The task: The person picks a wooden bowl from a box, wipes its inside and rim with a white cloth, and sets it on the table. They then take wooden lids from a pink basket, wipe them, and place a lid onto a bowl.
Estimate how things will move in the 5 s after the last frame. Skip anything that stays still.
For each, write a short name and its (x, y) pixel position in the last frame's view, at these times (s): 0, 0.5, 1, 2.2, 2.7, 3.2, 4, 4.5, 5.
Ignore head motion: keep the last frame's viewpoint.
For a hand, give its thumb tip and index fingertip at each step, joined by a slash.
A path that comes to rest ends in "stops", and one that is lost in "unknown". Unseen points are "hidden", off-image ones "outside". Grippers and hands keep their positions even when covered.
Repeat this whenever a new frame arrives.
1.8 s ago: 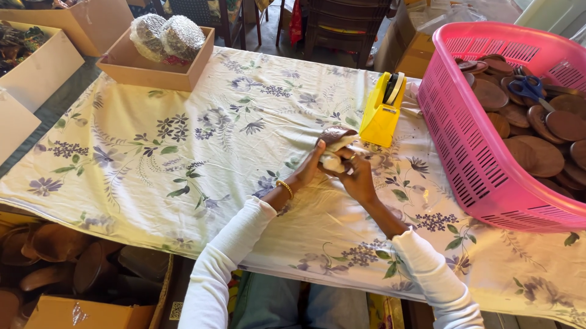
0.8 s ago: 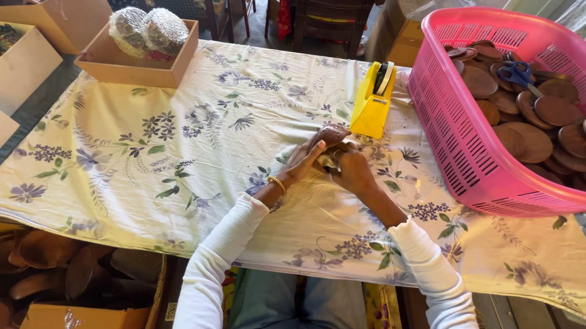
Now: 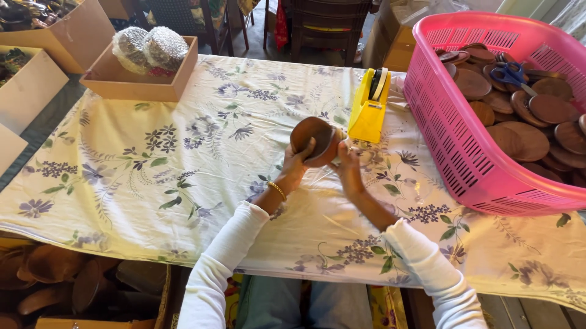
wooden bowl: (315, 142) (328, 158) (313, 147) (321, 138) stops
white cloth: (346, 146) (353, 153) (411, 103) (420, 134) stops
left hand: (309, 137)/(315, 132) (322, 140)/(323, 132) (303, 134)/(294, 126) (413, 188)/(418, 192) unknown
right hand: (344, 144)/(340, 142) (364, 136)/(339, 130) (392, 123)/(409, 105) outside (540, 119)/(575, 112) (543, 129)/outside (512, 105)/(537, 82) (527, 104)/(538, 93) (553, 105)/(579, 100)

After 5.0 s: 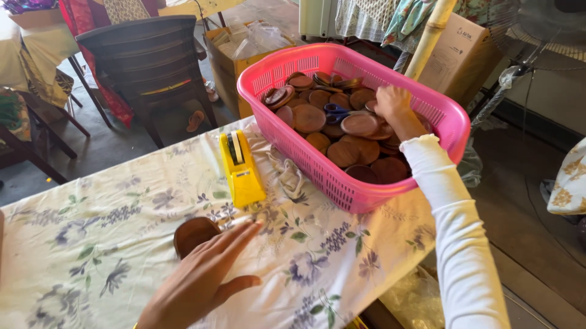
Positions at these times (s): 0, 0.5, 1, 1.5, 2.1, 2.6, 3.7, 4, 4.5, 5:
wooden bowl: (196, 238) (196, 238) (196, 238) (202, 236) (215, 225) (203, 223) (196, 213) stops
dark wooden lid with rings: hidden hidden hidden hidden hidden hidden (269, 208) (265, 218) (270, 221) (270, 221)
left hand: (255, 277)/(246, 216) (186, 298)/(178, 267) (207, 262)/(191, 230) (215, 259)/(198, 237) (225, 244)/(206, 222) (214, 249)/(191, 223) (268, 213)/(268, 204) (263, 224)/(263, 216) (268, 227)/(267, 219) (269, 226)/(268, 220)
right hand: (369, 105)/(382, 95) (349, 146)/(351, 133) (385, 113)/(385, 116) (377, 125)/(383, 119) (366, 99)/(363, 85) (377, 99)/(379, 89) (348, 77)/(347, 74) (386, 97)/(391, 87) (375, 77)/(378, 75) (377, 105)/(384, 97)

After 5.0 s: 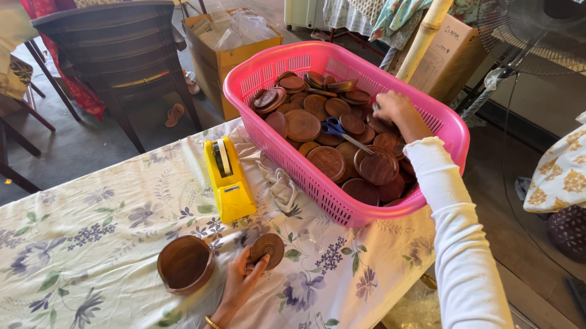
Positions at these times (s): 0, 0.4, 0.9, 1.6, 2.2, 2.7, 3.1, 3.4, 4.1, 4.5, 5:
dark wooden lid with rings: (266, 251) (267, 251) (269, 250) (251, 252) (230, 255) (200, 247) (197, 248) (201, 244) (200, 246) (196, 245) (251, 236)
dark wooden lid: (380, 122) (383, 104) (313, 160) (194, 256) hidden hidden hidden hidden hidden hidden hidden
left hand: (265, 259)/(263, 249) (266, 259)/(263, 250) (271, 257)/(265, 254) (284, 268)/(281, 251) (228, 260)/(219, 253) (193, 258)/(174, 263) (207, 250)/(179, 258) (208, 248)/(186, 247) (210, 242)/(183, 249) (205, 244)/(180, 246) (236, 240)/(229, 235)
right hand: (374, 119)/(381, 110) (383, 100)/(385, 86) (376, 72)/(373, 70) (219, 248)/(209, 248) (252, 207)/(245, 180) (261, 222)/(252, 186) (263, 223)/(251, 180) (311, 199)/(314, 153) (369, 164)/(374, 152) (401, 149)/(406, 139) (291, 220)/(288, 187)

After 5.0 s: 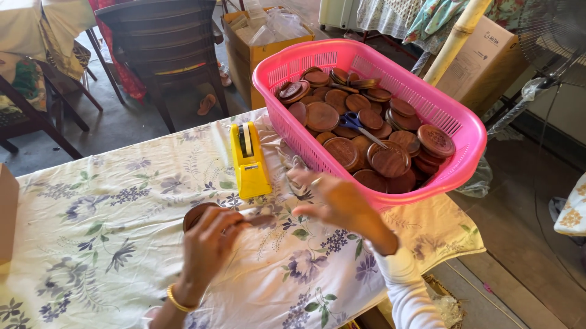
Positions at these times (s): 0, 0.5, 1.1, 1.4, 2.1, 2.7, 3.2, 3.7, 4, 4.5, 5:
dark wooden lid with rings: (257, 220) (358, 146) hidden hidden hidden hidden hidden hidden hidden hidden hidden
golden-brown wooden lid: hidden hidden hidden hidden hidden (392, 95) (360, 104) (336, 156) (318, 196) (296, 224) (280, 221)
carved reddish wooden lid: hidden hidden hidden hidden hidden (362, 152) (362, 152) hidden hidden hidden (360, 136)
left hand: (243, 222)/(236, 217) (274, 237)/(270, 219) (274, 243)/(276, 237) (274, 244)/(276, 240) (276, 246)/(278, 240) (276, 246)/(277, 241) (276, 246)/(277, 241) (280, 243)/(282, 237) (294, 270)/(304, 248) (297, 273)/(304, 250) (275, 248)/(280, 234)
right hand: (295, 207)/(296, 176) (359, 145)/(366, 127) (347, 155)/(342, 144) (335, 172)/(320, 150) (375, 126)/(375, 117) (402, 95)/(402, 94) (381, 97)/(380, 96) (344, 133)/(343, 132) (317, 174)/(316, 179) (319, 171)/(305, 157) (365, 150)/(356, 119)

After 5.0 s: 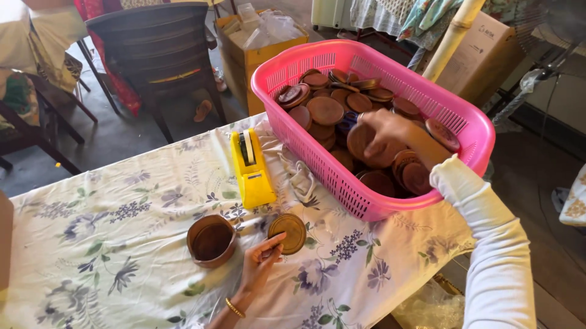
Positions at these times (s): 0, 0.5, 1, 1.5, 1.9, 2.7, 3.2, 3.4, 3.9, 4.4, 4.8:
stack of carved wooden lids: hidden hidden hidden hidden hidden hidden hidden hidden hidden (350, 124) (362, 94)
carved reddish wooden lid: (364, 143) (406, 102) (436, 139) stops
bunch of brown wooden lids: hidden hidden hidden hidden hidden (355, 118) (367, 115) (374, 113) (379, 114) stops
left hand: (284, 262)/(287, 247) (281, 253)/(284, 239) (282, 250)/(284, 236) (281, 249)/(284, 237) (280, 250)/(284, 238) (281, 249)/(286, 239) (281, 250)/(285, 239) (281, 250)/(285, 239) (280, 248)/(285, 238) (280, 246)/(285, 236) (279, 245)/(281, 228)
right hand: (370, 156)/(359, 125) (407, 95)/(420, 92) (354, 166)/(340, 146) (361, 195)/(338, 181) (378, 193)/(352, 185) (353, 121)/(355, 109) (366, 117)/(370, 98) (376, 116)/(382, 95) (414, 101)/(426, 87) (345, 146)/(352, 118) (369, 95)/(371, 81)

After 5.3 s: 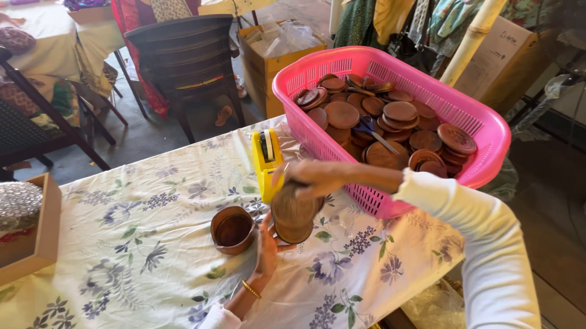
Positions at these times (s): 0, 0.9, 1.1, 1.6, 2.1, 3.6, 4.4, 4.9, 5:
golden-brown wooden lid: (293, 230) (299, 227) (300, 226) (298, 224) (298, 224) (255, 189) (236, 225) hidden hidden
stack of carved wooden lids: (295, 203) (286, 240) (289, 242) (287, 241) (287, 241) (205, 234) (201, 228) (231, 222) (232, 218)
bunch of brown wooden lids: (400, 115) (400, 115) (400, 115) (392, 115) (388, 118) (408, 136) stops
left hand: (277, 228)/(271, 210) (292, 233)/(289, 224) (293, 234)/(291, 226) (291, 233)/(288, 223) (291, 233)/(288, 223) (192, 231)/(202, 220) (189, 231)/(191, 223) (208, 229)/(214, 218) (210, 227)/(219, 218)
right hand: (299, 196)/(279, 185) (420, 128)/(411, 109) (432, 106)/(425, 94) (395, 128)/(396, 104) (391, 136)/(392, 110) (273, 191)/(270, 185) (251, 214)/(253, 209) (248, 218)/(246, 212) (251, 215)/(248, 205)

